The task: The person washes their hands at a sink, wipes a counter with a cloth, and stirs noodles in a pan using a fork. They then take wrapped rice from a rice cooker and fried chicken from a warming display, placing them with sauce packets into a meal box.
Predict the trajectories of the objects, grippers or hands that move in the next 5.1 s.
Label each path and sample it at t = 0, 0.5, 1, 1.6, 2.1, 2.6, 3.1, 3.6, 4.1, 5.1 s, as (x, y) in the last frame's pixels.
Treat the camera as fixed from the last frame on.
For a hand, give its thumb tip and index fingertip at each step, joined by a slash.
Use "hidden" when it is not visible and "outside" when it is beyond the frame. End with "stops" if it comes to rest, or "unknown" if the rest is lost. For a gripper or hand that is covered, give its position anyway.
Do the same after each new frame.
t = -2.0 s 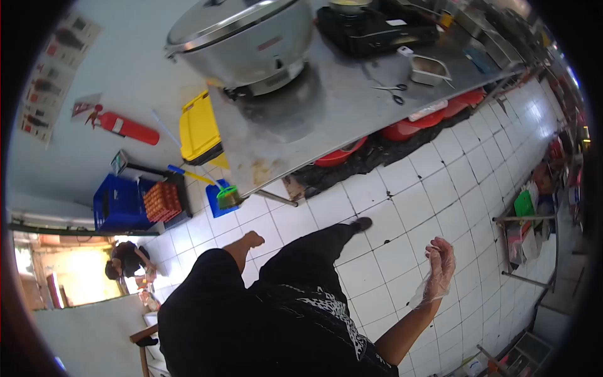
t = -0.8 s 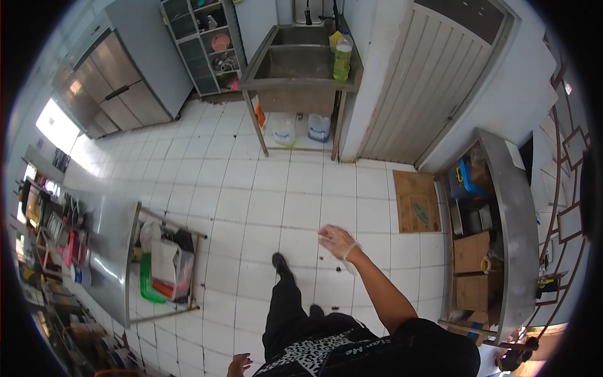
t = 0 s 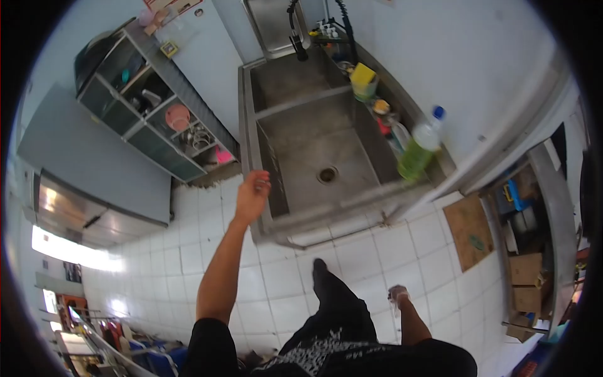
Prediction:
black faucet lever: (347, 60) (347, 60) (347, 60) (340, 75) (344, 80) (344, 80) (344, 80) (344, 80) (344, 80) hidden
left hand: (268, 182)/(268, 172) (255, 137)/(259, 131) (287, 110)/(292, 105) (338, 85)/(347, 78) (316, 102)/(320, 103) (315, 95)/(318, 95) (317, 92)/(318, 93) (316, 96)/(320, 99) (324, 84)/(328, 84) (307, 107)/(317, 113)
right hand: (386, 292)/(386, 290) (354, 272)/(354, 271) (278, 316)/(279, 316) (224, 275)/(226, 278) (233, 226)/(235, 230) (226, 224)/(227, 229) (227, 224)/(228, 229) (226, 225)/(226, 230) (227, 226)/(228, 231) (214, 280)/(218, 281)

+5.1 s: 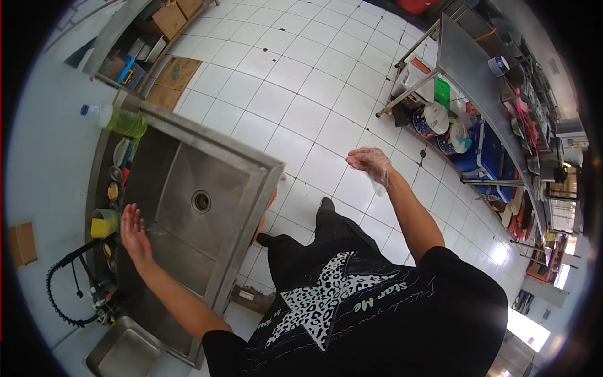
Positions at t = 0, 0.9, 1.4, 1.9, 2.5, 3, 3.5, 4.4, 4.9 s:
left hand: (126, 214)/(127, 205) (184, 193)/(188, 195) (134, 86)/(120, 93) (247, 54)/(248, 56) outside outside outside outside outside
right hand: (354, 154)/(352, 153) (367, 89)/(369, 91) outside unknown

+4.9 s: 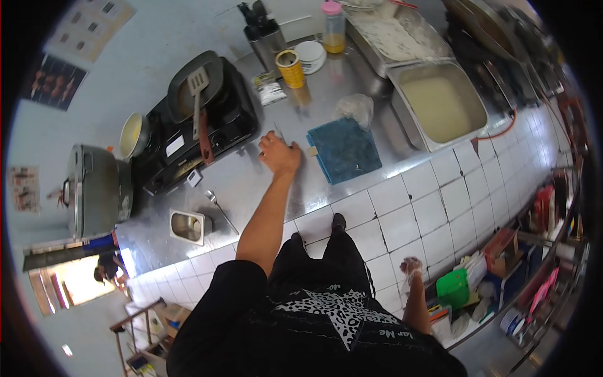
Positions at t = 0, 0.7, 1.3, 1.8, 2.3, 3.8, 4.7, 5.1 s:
small steel seasoning container: (188, 227) (188, 227) (204, 227) (239, 203) stops
blue cloth: (344, 149) (344, 149) (344, 149) (344, 149) (344, 151) (153, 251) (166, 228) (156, 255)
left hand: (294, 143)/(275, 132) (254, 220)/(249, 212) (195, 236)/(200, 241) (253, 205)/(233, 189) (349, 168)/(353, 142) (153, 240)/(144, 241) (171, 224)/(159, 218) (158, 248)/(149, 246)
right hand: (405, 257)/(406, 257) (398, 242)/(398, 241) (363, 240)/(364, 240) (388, 245)/(387, 245) (408, 252)/(407, 251) (329, 265)/(332, 264) (350, 270)/(349, 271) (339, 271)/(340, 271)

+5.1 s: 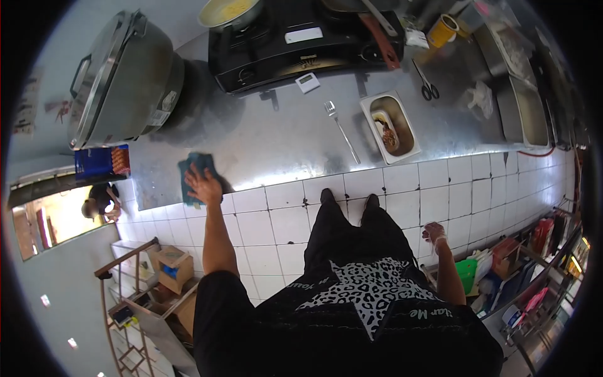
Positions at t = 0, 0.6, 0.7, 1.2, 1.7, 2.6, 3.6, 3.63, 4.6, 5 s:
blue cloth: (199, 179) (346, 194) (383, 204) (461, 125) stops
metal fork: (342, 131) (342, 131) (342, 131) (342, 131) (342, 131) (300, 95) (219, 2) (216, 5) outside (218, 1)
yellow noodles: (232, 9) (232, 9) (232, 9) (232, 9) (232, 9) (232, 9) (213, 17) (212, 17) (216, 14) (213, 10)
left hand: (207, 168)/(191, 165) (334, 188)/(341, 182) (382, 192)/(389, 195) (470, 156)/(466, 127) (409, 203)/(403, 188) (207, 65)/(213, 61) (224, 40)/(235, 40) (224, 40)/(235, 40) (231, 42)/(236, 40) (231, 43)/(237, 44)
right hand: (425, 227)/(424, 227) (441, 229)/(440, 230) (443, 231)/(442, 230) (445, 241)/(444, 241) (449, 215)/(446, 217) (313, 109)/(314, 107) outside outside outside outside

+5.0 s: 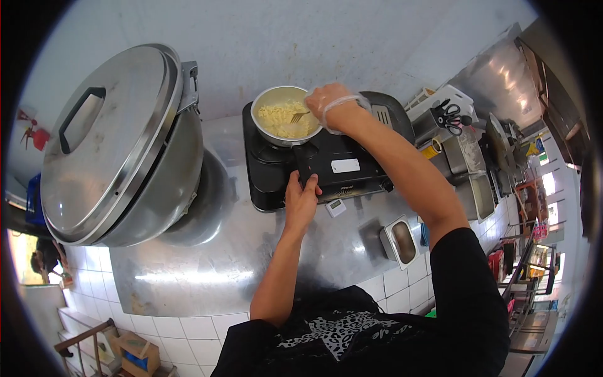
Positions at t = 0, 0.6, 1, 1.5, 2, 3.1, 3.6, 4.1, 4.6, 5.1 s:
metal fork: (302, 115) (299, 106) (294, 117) (302, 110) (293, 129) (349, 232) (365, 265) hidden hidden hidden
left hand: (315, 176)/(312, 174) (313, 180)/(311, 176) (311, 183)/(312, 178) (311, 183)/(313, 177) (310, 182)/(312, 180) (262, 228)/(267, 226) (308, 282)/(308, 276) (414, 344)/(414, 341) (420, 369)/(420, 366) outside
right hand: (322, 110)/(320, 108) (320, 108)/(318, 105) (310, 111)/(309, 108) (318, 111)/(316, 107) (311, 115)/(309, 111) (355, 248)/(354, 246) (367, 287)/(365, 275) (428, 376)/(429, 372) outside outside

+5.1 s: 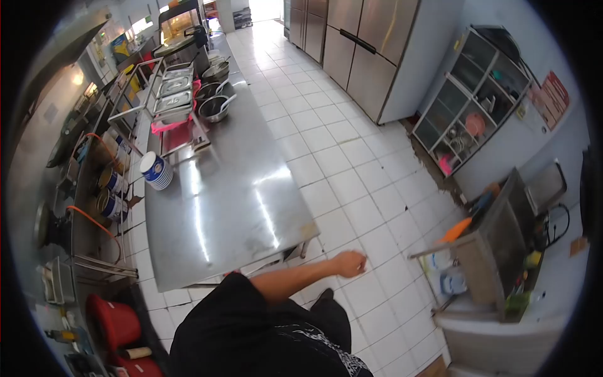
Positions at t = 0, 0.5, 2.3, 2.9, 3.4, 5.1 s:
left hand: (364, 271)/(360, 268) (367, 166)/(362, 166) (255, 64)/(254, 66) (239, 44)/(238, 47) (239, 48)/(239, 49) unknown
right hand: (352, 358)/(351, 359) (425, 182)/(424, 182) (290, 52)/(290, 53) (268, 43)/(269, 46) (242, 36)/(242, 38) unknown

